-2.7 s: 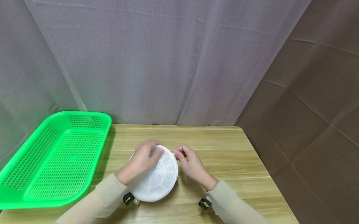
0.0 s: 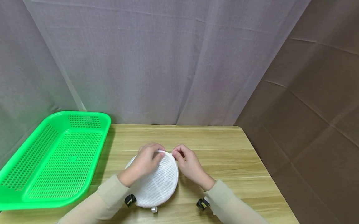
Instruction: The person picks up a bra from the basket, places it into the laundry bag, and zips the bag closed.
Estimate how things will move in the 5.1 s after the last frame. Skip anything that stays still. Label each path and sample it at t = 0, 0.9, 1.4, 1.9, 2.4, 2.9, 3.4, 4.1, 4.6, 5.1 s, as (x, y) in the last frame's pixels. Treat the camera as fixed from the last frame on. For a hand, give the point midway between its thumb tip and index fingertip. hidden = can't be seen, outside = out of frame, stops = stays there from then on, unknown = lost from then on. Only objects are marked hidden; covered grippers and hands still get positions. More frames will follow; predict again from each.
left hand: (171, 152) (166, 149) (164, 149) (164, 147) (172, 151) (170, 152) (167, 149) (162, 147) (171, 150) (172, 154)

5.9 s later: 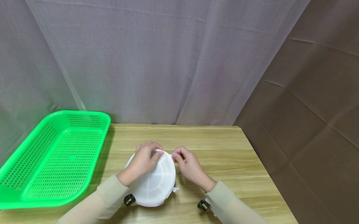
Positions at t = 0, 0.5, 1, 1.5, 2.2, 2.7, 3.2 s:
left hand: (169, 151) (164, 149) (168, 150) (170, 153) (166, 150) (164, 148) (161, 147)

